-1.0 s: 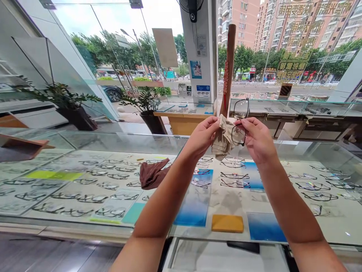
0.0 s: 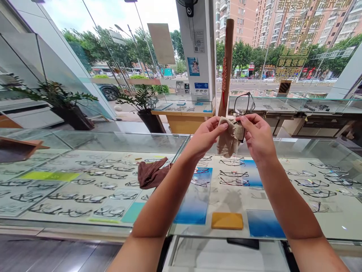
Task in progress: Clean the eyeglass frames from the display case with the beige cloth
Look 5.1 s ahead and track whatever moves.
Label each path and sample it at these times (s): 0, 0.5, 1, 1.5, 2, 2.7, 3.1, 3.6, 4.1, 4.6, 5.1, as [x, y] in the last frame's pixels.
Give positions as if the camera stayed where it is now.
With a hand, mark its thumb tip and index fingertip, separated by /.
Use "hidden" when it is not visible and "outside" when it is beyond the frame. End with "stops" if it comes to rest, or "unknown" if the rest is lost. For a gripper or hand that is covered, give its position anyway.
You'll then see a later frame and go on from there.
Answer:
beige cleaning cloth: [229, 137] [229, 143] [231, 142] [233, 143] [235, 143] [234, 140] [231, 139] [228, 139] [215, 132] [218, 131] [221, 128]
black-rimmed eyeglasses: [242, 116] [239, 116] [235, 117] [235, 117] [237, 117] [237, 117] [237, 117] [237, 118] [235, 122] [229, 132] [229, 131]
left hand: [231, 124]/[228, 125] [240, 129]/[237, 135] [239, 132]/[236, 128] [244, 133]/[238, 137] [244, 132]/[243, 135] [232, 121]/[237, 125] [239, 128]/[237, 123] [226, 117]/[236, 127] [208, 103]/[218, 122] [222, 116]/[221, 123] [231, 123]/[224, 123]
right hand: [239, 114]/[242, 119] [237, 115]/[241, 120] [235, 117]/[237, 121] [236, 117]/[239, 122] [239, 115]/[239, 120] [237, 117]/[241, 123] [236, 116]/[238, 121] [238, 116]/[238, 119] [237, 121]/[239, 125] [225, 129]/[228, 134] [228, 127]/[230, 134]

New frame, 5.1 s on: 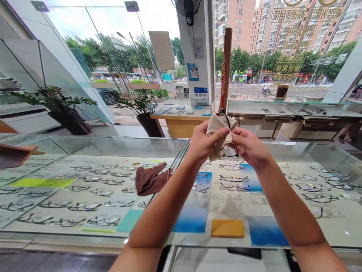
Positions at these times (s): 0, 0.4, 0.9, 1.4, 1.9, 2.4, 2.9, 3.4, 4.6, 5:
beige cleaning cloth: [221, 133] [217, 140] [217, 140] [218, 142] [220, 136] [216, 138] [210, 134] [214, 132] [219, 131] [199, 128]
black-rimmed eyeglasses: [228, 136] [226, 141] [230, 140] [228, 143] [231, 137] [225, 141] [233, 129] [220, 138] [245, 121] [241, 134]
left hand: [231, 128]/[224, 128] [227, 123]/[220, 131] [229, 138]/[224, 126] [221, 119]/[217, 131] [230, 133]/[225, 123] [214, 113]/[214, 130] [202, 106]/[208, 115] [202, 109]/[218, 108] [218, 118]/[224, 123] [223, 128]/[216, 120]
right hand: [227, 132]/[230, 139] [223, 141]/[221, 145] [229, 134]/[229, 141] [225, 138]/[228, 145] [228, 133]/[227, 140] [222, 139]/[221, 143] [235, 125]/[233, 129] [217, 141]/[219, 145] [244, 115]/[244, 124] [244, 127]/[242, 135]

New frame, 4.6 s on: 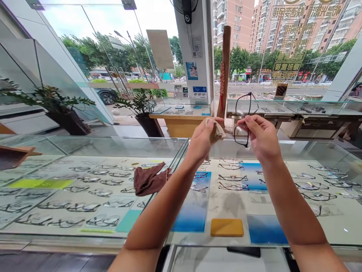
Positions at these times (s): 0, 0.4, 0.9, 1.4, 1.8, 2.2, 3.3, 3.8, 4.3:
beige cleaning cloth: [217, 131] [197, 128] [205, 137] [203, 135] [190, 127] [189, 126] [188, 129] [189, 132] [190, 132]
black-rimmed eyeglasses: [244, 120] [239, 133] [239, 142] [238, 138] [225, 117] [224, 115] stops
left hand: [216, 117]/[223, 122] [221, 127]/[214, 119] [232, 151]/[229, 118] [231, 147]/[222, 120] [218, 128]/[201, 110] [216, 128]/[197, 104] [218, 125]/[196, 103] [221, 125]/[198, 103] [220, 124]/[199, 100]
right hand: [242, 114]/[242, 123] [242, 126]/[240, 134] [240, 135]/[240, 144] [240, 126]/[240, 137] [249, 125]/[248, 112] [240, 127]/[247, 110] [246, 123]/[248, 104] [244, 123]/[245, 104] [243, 123]/[245, 105]

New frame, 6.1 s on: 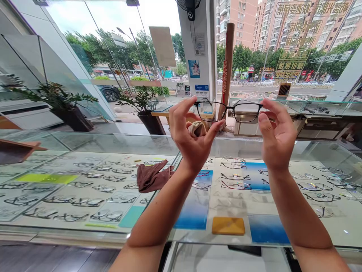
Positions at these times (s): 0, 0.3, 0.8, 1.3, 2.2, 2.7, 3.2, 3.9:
black-rimmed eyeglasses: [229, 110] [230, 112] [233, 116] [235, 116] [236, 114] [234, 116] stops
left hand: [222, 122]/[195, 97] [224, 124]/[196, 99] [227, 125]/[202, 101] [229, 124]/[206, 103] [229, 123]/[213, 107] [230, 125]/[209, 103] [229, 129]/[203, 105] [226, 123]/[202, 109]
right hand: [259, 116]/[261, 101] [262, 112]/[258, 105] [265, 111]/[259, 108] [268, 110]/[262, 109] [269, 109]/[264, 115] [266, 112]/[263, 110] [264, 111]/[260, 115] [262, 111]/[259, 117]

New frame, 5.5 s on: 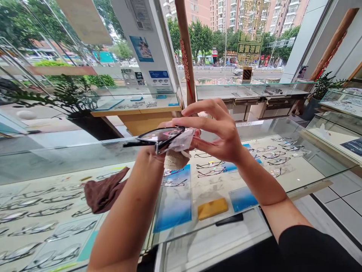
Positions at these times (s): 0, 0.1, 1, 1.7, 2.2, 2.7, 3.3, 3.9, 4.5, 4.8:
beige cleaning cloth: hidden [177, 157] [161, 130] [163, 131] [165, 134] [161, 131] [149, 122] [158, 125] [165, 127] [159, 124]
black-rimmed eyeglasses: [161, 138] [166, 135] [244, 171] [244, 169] stops
thin metal-rimmed eyeglasses: hidden hidden [243, 159] [243, 159] [244, 158] [243, 152] [206, 119] [195, 122] [194, 121] [191, 118]
right hand: [185, 136]/[167, 121] [189, 132]/[172, 122] [252, 169]/[251, 168] [251, 164]/[252, 168] [248, 158]/[247, 159] [252, 152]/[251, 154] [206, 123]/[206, 121] [204, 124]/[194, 126] [201, 124]/[191, 126] [198, 118]/[195, 119]

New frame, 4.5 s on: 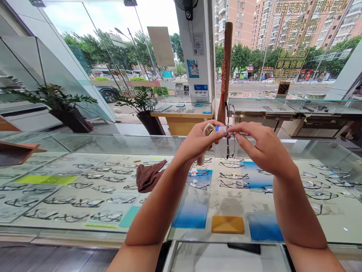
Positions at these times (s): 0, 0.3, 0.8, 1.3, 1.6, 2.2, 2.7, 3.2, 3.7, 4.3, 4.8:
beige cleaning cloth: [206, 134] [201, 130] [197, 126] [191, 120] [182, 120] [191, 129] [194, 132] [178, 164] stops
thin metal-rimmed eyeglasses: [230, 131] [228, 128] [233, 126] [238, 132] [242, 122] [247, 115] [263, 105] [267, 106] [275, 110] [242, 139] [231, 153]
small clear spray bottle: hidden hidden hidden hidden hidden hidden [193, 147] [193, 147] [193, 139] [207, 143] [213, 153]
left hand: [228, 133]/[224, 131] [228, 130]/[221, 127] [223, 125]/[217, 127] [203, 115]/[203, 115] [197, 111]/[199, 110] [232, 139]/[229, 139] [202, 128]/[197, 134] [190, 154]/[185, 148] [199, 141]/[194, 141] [213, 138]/[213, 140] [216, 141]/[218, 152]
right hand: [237, 135]/[226, 135] [235, 129]/[232, 129] [234, 127]/[234, 132] [238, 130]/[242, 136] [243, 119]/[247, 124] [251, 110]/[245, 118] [269, 100]/[257, 109] [271, 101]/[258, 110] [278, 104]/[266, 111] [240, 135]/[241, 141] [226, 149]/[229, 153]

